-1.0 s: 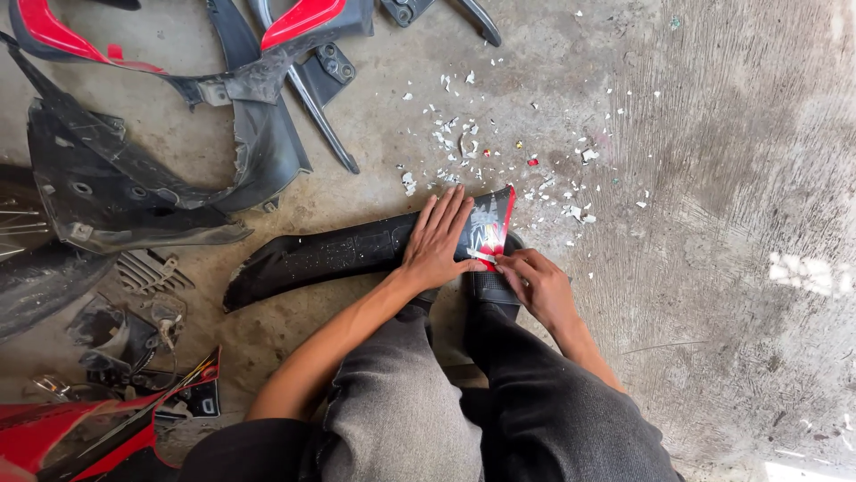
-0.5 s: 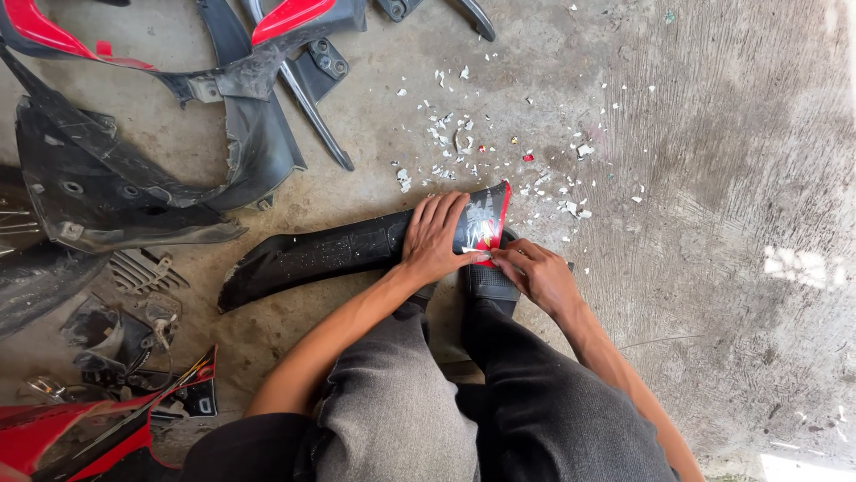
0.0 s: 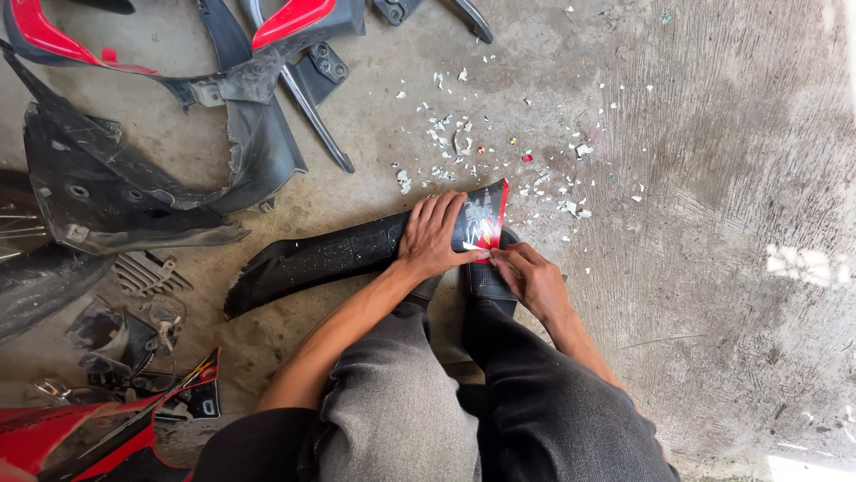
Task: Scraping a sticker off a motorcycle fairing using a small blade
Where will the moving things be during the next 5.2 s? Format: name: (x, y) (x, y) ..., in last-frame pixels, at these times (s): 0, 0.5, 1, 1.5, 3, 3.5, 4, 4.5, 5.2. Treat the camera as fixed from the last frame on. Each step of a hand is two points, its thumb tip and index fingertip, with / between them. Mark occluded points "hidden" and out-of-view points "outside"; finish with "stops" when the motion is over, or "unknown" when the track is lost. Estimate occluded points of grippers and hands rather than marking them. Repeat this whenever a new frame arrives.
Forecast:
small blade with yellowish handle: (487, 252) (486, 251) (491, 244) (490, 242) (491, 251) (484, 251) (485, 252) (491, 265) (492, 270)
left hand: (487, 251)/(465, 195) (488, 250)/(463, 196) (486, 245)/(463, 196) (484, 243)/(463, 196) (490, 275)/(465, 199) (487, 256)/(465, 199) stops
right hand: (498, 265)/(496, 262) (500, 259)/(498, 259) (501, 250)/(502, 250) (500, 248)/(501, 247) (491, 257)/(489, 253) (499, 256)/(493, 255) (491, 264)/(489, 259) (484, 266)/(482, 261) (480, 265)/(480, 262)

